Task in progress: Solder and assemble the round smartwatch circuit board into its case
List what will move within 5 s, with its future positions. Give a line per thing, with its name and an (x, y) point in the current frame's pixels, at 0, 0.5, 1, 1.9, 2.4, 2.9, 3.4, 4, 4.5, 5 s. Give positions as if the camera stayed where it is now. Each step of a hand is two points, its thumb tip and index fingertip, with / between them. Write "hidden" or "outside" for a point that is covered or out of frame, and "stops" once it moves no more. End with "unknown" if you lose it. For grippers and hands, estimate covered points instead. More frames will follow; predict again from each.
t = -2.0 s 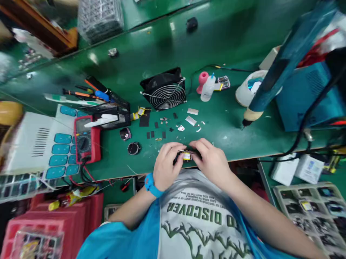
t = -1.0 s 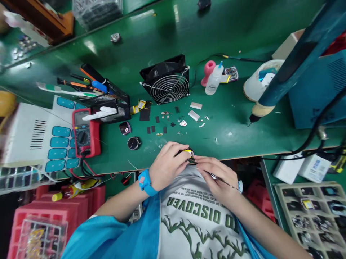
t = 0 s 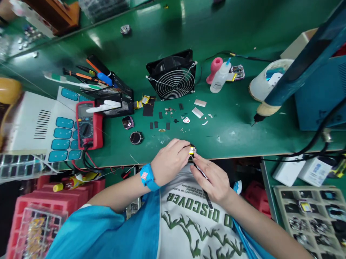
long black tweezers: (201, 172) (207, 171) (218, 182) (222, 167) (221, 168) (225, 164) (218, 168) (218, 163) (218, 164) (218, 167)
right hand: (197, 175)/(188, 170) (200, 174)/(191, 167) (204, 170)/(198, 168) (203, 164)/(201, 163) (203, 162)/(200, 162) (205, 159)/(204, 159) (200, 161)/(198, 163) stops

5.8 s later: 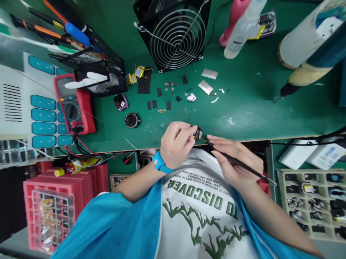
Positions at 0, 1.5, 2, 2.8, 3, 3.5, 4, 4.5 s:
long black tweezers: (236, 161) (233, 135) (226, 150) (225, 140) (226, 140) (229, 143) stops
left hand: (189, 131)/(198, 130) (190, 140)/(193, 135) (190, 136)/(194, 136) (191, 139)/(195, 134) (192, 139)/(195, 134) (191, 139)/(196, 134) (191, 138)/(195, 134) (194, 137)/(188, 139)
right hand: (210, 154)/(211, 147) (210, 136)/(206, 135) (208, 149)/(198, 146) (207, 140)/(197, 135) (207, 141)/(198, 135) (210, 142)/(198, 135) (211, 141)/(199, 135) (211, 143)/(202, 137)

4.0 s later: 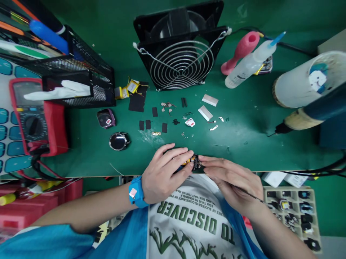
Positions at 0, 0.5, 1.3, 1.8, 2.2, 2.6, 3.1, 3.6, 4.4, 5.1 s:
long black tweezers: (234, 186) (233, 183) (240, 163) (241, 185) (241, 194) (249, 196) (249, 183) (255, 184) (241, 198) (253, 192)
left hand: (190, 169)/(194, 166) (193, 170)/(186, 171) (191, 171)/(193, 167) (191, 171)/(194, 168) (193, 170)/(193, 168) (193, 172)/(195, 169) (192, 171)/(194, 168) (193, 171)/(196, 171) stops
right hand: (212, 177)/(202, 174) (212, 178)/(205, 176) (214, 166)/(210, 166) (216, 182)/(212, 180) (214, 185)/(208, 183) (219, 185)/(216, 183) (221, 175)/(219, 174) (225, 178)/(226, 178) (216, 182)/(210, 185) (224, 183)/(222, 186)

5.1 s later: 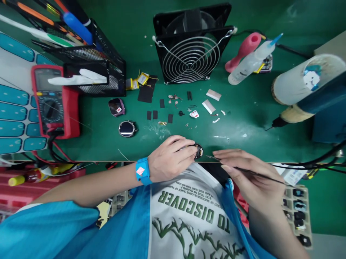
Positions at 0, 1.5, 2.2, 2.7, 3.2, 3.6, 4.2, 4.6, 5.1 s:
long black tweezers: (248, 171) (230, 181) (234, 176) (238, 164) (243, 179) (241, 154) (250, 160) (229, 188) (229, 188)
right hand: (223, 167)/(221, 166) (207, 168)/(204, 165) (212, 169)/(210, 166) (212, 159)/(211, 158) (214, 171)/(216, 165) (217, 152)/(217, 152) (218, 159)/(216, 158) (211, 174)/(204, 171) (210, 174)/(203, 169)

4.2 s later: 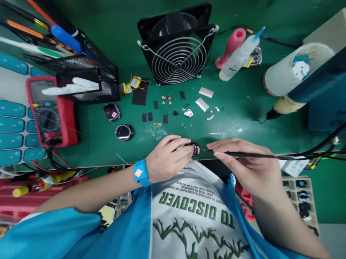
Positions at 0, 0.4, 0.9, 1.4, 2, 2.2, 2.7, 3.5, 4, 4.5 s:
long black tweezers: (243, 154) (227, 183) (226, 183) (225, 181) (228, 183) (229, 179) (229, 176) (228, 178) (218, 190) (217, 189)
right hand: (213, 155)/(211, 154) (208, 171)/(201, 168) (208, 171)/(199, 166) (208, 169)/(201, 167) (208, 169)/(201, 167) (209, 169)/(202, 167) (211, 166)/(204, 165) (209, 166)/(202, 165) (205, 171)/(196, 164) (207, 169)/(196, 162)

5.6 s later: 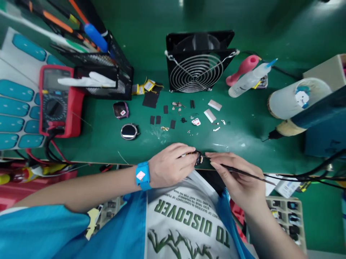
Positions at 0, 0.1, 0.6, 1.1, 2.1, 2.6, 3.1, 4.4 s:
long black tweezers: (238, 171) (237, 174) (231, 185) (230, 186) (233, 177) stops
right hand: (214, 164)/(209, 164) (212, 167)/(207, 166) (211, 176)/(204, 177) (210, 176)/(204, 175) (211, 170)/(207, 168) (211, 171)/(207, 167) (212, 168)/(206, 166) (215, 169)/(208, 170)

